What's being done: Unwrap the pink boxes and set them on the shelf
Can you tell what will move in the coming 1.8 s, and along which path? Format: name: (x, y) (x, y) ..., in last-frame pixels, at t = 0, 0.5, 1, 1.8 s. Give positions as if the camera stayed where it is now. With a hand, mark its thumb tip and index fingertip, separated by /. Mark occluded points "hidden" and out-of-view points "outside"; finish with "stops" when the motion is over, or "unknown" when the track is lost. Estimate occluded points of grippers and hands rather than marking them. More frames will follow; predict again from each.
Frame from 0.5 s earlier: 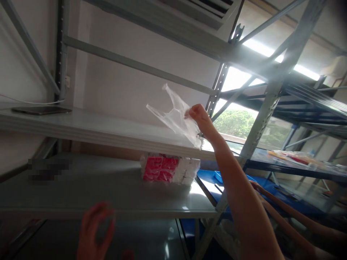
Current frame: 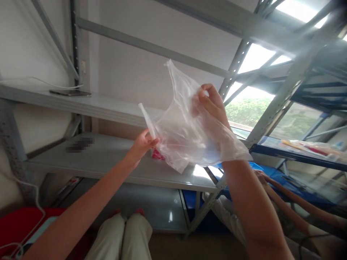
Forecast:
clear plastic bag with handles: (187, 134) (155, 152) (144, 161) (119, 157)
left hand: (160, 138)/(158, 129) (129, 145)/(127, 148) (118, 156)/(121, 159) (102, 158)/(109, 156)
right hand: (200, 88)/(201, 95) (186, 135)/(186, 130) (170, 158)/(169, 159) (136, 170)/(132, 160)

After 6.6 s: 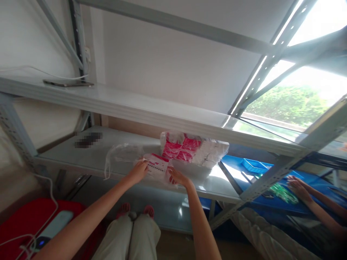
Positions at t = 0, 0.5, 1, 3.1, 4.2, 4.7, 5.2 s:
pink and white box: (157, 168) (156, 167) (155, 170) (161, 156) (155, 153) (107, 148) (109, 141)
clear plastic wrapper bag: (160, 174) (155, 173) (153, 173) (155, 168) stops
left hand: (147, 168)/(151, 165) (155, 153)/(156, 156) (144, 178)/(149, 163) (153, 164)/(157, 143) (140, 145)/(150, 150) (92, 148)/(99, 144) (102, 137)/(107, 139)
right hand: (169, 170)/(167, 171) (167, 162)/(165, 160) (163, 184)/(167, 167) (167, 166)/(170, 153) (162, 157)/(166, 148) unknown

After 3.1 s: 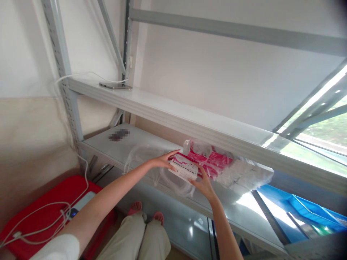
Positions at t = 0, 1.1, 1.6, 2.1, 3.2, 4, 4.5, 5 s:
pink and white box: (184, 166) (179, 162) (134, 146) (135, 138) stops
left hand: (176, 172)/(182, 151) (166, 150)/(174, 158) (123, 143)/(128, 141) (130, 135)/(133, 136) (125, 135)/(120, 130) (115, 152)/(117, 138) (110, 211)/(112, 200) (100, 207)/(103, 194)
right hand: (189, 178)/(194, 165) (187, 168)/(191, 158) unknown

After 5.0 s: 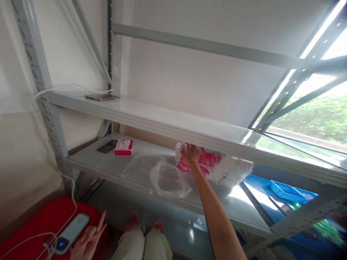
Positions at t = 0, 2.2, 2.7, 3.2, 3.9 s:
left hand: (94, 229)/(96, 213) (110, 143)/(109, 144) (104, 143)/(105, 140) (99, 150)/(101, 144) (104, 166)/(110, 157)

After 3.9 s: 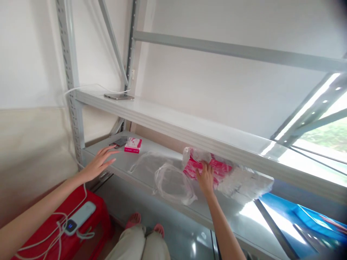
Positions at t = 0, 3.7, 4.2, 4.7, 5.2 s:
left hand: (114, 160)/(120, 152) (121, 152)/(123, 150) (125, 159)/(126, 158) (124, 159)/(126, 153) (122, 158)/(125, 158)
right hand: (198, 169)/(200, 163) (131, 166)/(133, 157) (137, 156)/(135, 153) (138, 157)/(136, 153) (135, 156)/(137, 154)

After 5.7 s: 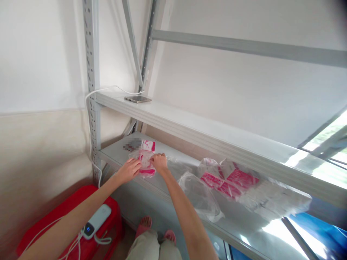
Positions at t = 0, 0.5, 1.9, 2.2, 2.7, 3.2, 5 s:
clear plastic wrapper bag: (145, 161) (146, 165) (147, 166) (147, 166) (147, 167) (147, 168) (138, 171)
left hand: (139, 168)/(141, 169) (137, 164)/(141, 160) (144, 153)/(145, 152) (145, 149)/(145, 151) (141, 151)/(141, 155) (140, 163)/(141, 154) (135, 172)/(134, 165)
right hand: (151, 160)/(150, 160) (151, 154)/(150, 155) (157, 168)/(156, 164) (156, 166)/(155, 163) (155, 155)/(153, 153) unknown

